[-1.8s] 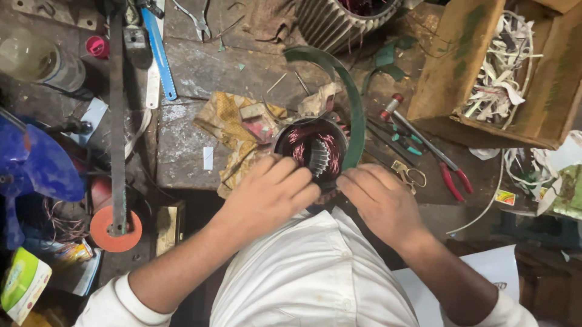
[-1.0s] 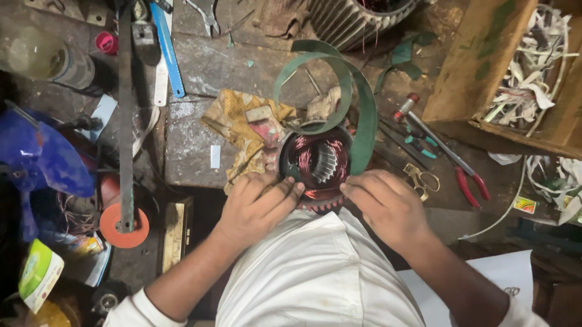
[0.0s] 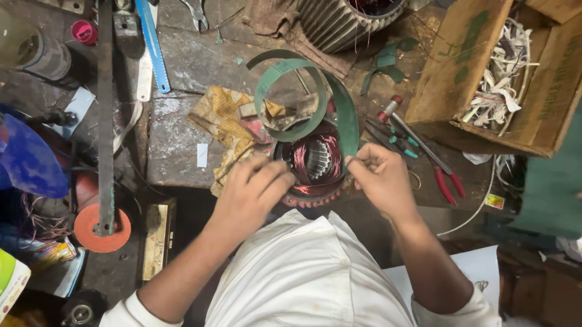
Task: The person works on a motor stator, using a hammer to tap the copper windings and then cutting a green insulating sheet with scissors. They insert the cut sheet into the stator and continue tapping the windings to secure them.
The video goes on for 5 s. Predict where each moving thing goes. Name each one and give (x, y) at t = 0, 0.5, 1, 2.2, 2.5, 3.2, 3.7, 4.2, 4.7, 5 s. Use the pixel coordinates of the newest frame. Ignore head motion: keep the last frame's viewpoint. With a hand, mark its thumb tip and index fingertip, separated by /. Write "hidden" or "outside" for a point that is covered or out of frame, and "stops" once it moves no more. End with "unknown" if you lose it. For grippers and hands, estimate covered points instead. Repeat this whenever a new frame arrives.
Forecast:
curled green insulating strip: (309, 98) (367, 121) (453, 132) (476, 149) (468, 149) (421, 123) (426, 101) (461, 100) (434, 112) (438, 118)
brass-handled scissors: (375, 138) (375, 138) (375, 138) (375, 138) (375, 138) (393, 170) (417, 192) (429, 161) (425, 153) (424, 156)
left hand: (281, 196)/(291, 175) (326, 207)/(339, 189) (417, 203)/(448, 179) (418, 159)/(414, 142) (404, 143)/(401, 137) (402, 128)/(385, 133) (400, 113)/(382, 112) (430, 105)/(419, 103) (408, 113)/(396, 112) (416, 166)/(405, 159)
right hand: (348, 160)/(352, 167) (416, 144)/(422, 150) (435, 184)/(425, 175) (451, 152)/(446, 141) (448, 155)/(444, 146) (400, 190)/(403, 178) (418, 220)/(404, 221) (433, 187)/(410, 197) (427, 173)/(408, 184) (413, 186)/(408, 183)

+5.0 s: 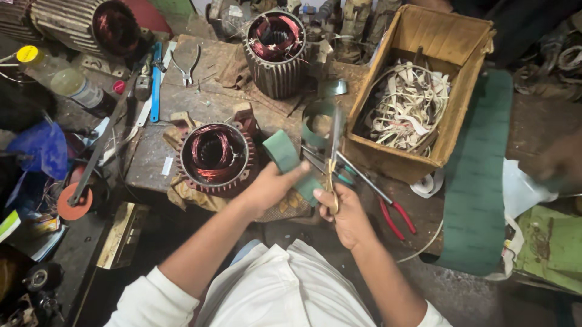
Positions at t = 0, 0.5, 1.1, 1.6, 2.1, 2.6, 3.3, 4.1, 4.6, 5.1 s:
short cut green insulating piece: (291, 165) (283, 177) (278, 178) (285, 181) (285, 169) (286, 176) (318, 195) (280, 205) (264, 212) (289, 216)
brass-handled scissors: (331, 168) (323, 201) (324, 203) (330, 206) (314, 199) (324, 206) (363, 163) (312, 202) (328, 208) (332, 187)
left hand: (304, 165)/(306, 165) (292, 163)/(295, 167) (290, 184)/(292, 193) (293, 185)/(289, 195) (296, 163)/(295, 171) (298, 178)/(300, 172) (304, 200)/(305, 200) (287, 165)/(290, 167) (291, 177)/(292, 183) (283, 220)/(296, 204)
right hand: (317, 193)/(318, 193) (317, 234)/(325, 219) (328, 248)/(349, 230) (329, 241)/(350, 235) (302, 234)/(321, 218) (319, 239)/(340, 234) (328, 206)/(333, 203) (303, 242)/(317, 231) (332, 250)/(346, 245) (337, 205)/(346, 195)

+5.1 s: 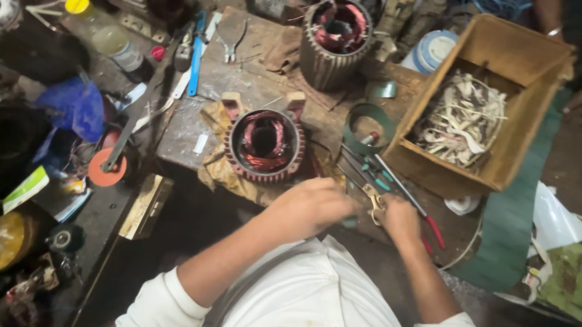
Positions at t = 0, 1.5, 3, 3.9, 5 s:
short cut green insulating piece: (348, 221) (259, 118) (236, 120) (220, 161) (258, 117)
left hand: (340, 224)/(358, 210) (233, 140)/(236, 114) (250, 121)/(234, 111) (248, 121)/(242, 131) (259, 117)/(252, 122)
right hand: (369, 209)/(380, 200) (278, 118)/(273, 108) (267, 122)/(278, 114) (275, 118)/(276, 114) (284, 119)/(288, 116)

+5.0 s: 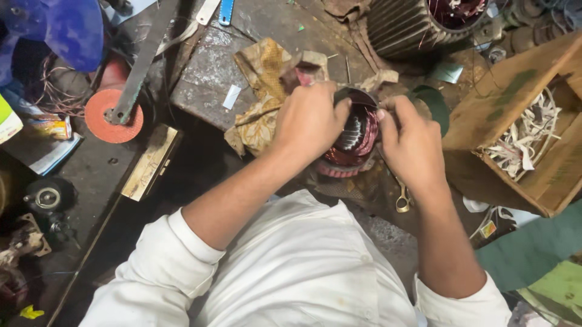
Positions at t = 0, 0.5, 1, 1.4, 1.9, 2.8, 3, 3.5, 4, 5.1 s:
red finned motor stator with copper windings: (347, 134) (351, 138) (350, 136) (358, 139) (353, 134) (344, 131) (339, 126) (346, 130) (350, 128) (364, 112)
short cut green insulating piece: (346, 98) (357, 128) (355, 122) (360, 128) (354, 123) (305, 139) (299, 137) (314, 121) (324, 121) (387, 152)
left hand: (350, 100)/(333, 101) (348, 94)/(347, 95) (344, 96)/(340, 95) (350, 98)/(348, 100) (347, 97)/(339, 96) (335, 99)/(319, 102) (331, 94)/(313, 87) (327, 124)/(322, 111) (331, 133)/(321, 118) (371, 151)/(376, 110)
right hand: (380, 110)/(383, 106) (379, 115)/(378, 121) (374, 109)/(383, 103) (375, 110)/(385, 111) (368, 108)/(381, 114) (350, 101)/(367, 91) (348, 98)/(362, 93) (373, 96)/(376, 106) (456, 29)/outside (406, 171)/(405, 157)

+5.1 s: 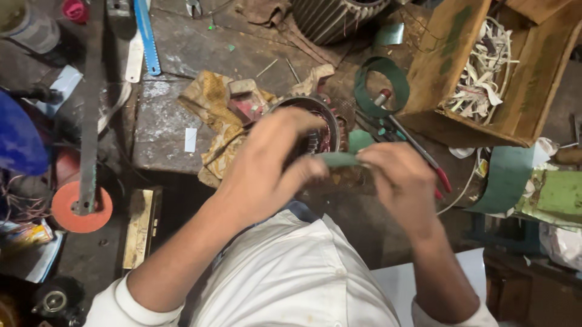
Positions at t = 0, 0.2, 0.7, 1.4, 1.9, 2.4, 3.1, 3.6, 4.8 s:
red finned motor stator with copper windings: (309, 132) (309, 132) (309, 132) (309, 132) (312, 123) (323, 115) (323, 114) (316, 120) (281, 121)
short cut green insulating piece: (344, 156) (339, 149) (323, 161) (315, 162) (310, 163) (322, 159) stops
left hand: (323, 168)/(314, 127) (324, 174)/(325, 154) (280, 172)/(288, 157) (284, 177)/(292, 156) (282, 164)/(266, 149) (282, 158)/(267, 157) (287, 158)/(283, 154) (284, 160)/(278, 158) (305, 184)/(310, 178)
right hand: (371, 162)/(365, 152) (349, 164)/(347, 155) (339, 169)/(327, 158) (343, 169)/(327, 160) (337, 160)/(341, 143) (319, 181)/(326, 120) (316, 180)/(326, 121) (315, 177)/(328, 117) (342, 164)/(333, 149)

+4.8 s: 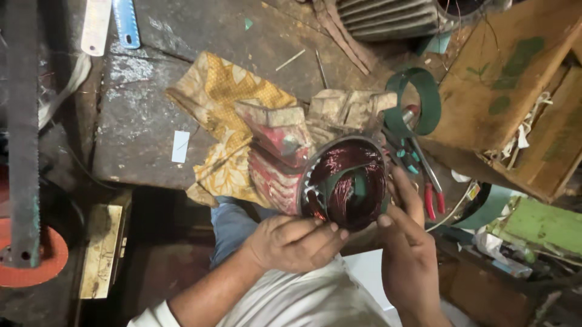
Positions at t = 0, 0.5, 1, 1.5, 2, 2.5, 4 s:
red finned motor stator with copper windings: (327, 168) (325, 170) (326, 171) (335, 175) (346, 183) (344, 185) (347, 196)
short cut green insulating piece: (341, 182) (341, 182) (341, 182) (336, 215) (338, 216) hidden hidden
left hand: (332, 233)/(347, 235) (333, 232)/(346, 241) (330, 237)/(350, 236) (328, 229)/(338, 225) (320, 236)/(335, 223) (331, 228)/(337, 202) (340, 234)/(336, 213)
right hand: (384, 219)/(372, 195) (383, 218)/(372, 197) (374, 218)/(377, 183) (351, 227)/(356, 220) (363, 240)/(376, 226) (403, 190)/(412, 180) (488, 194)/(499, 168)

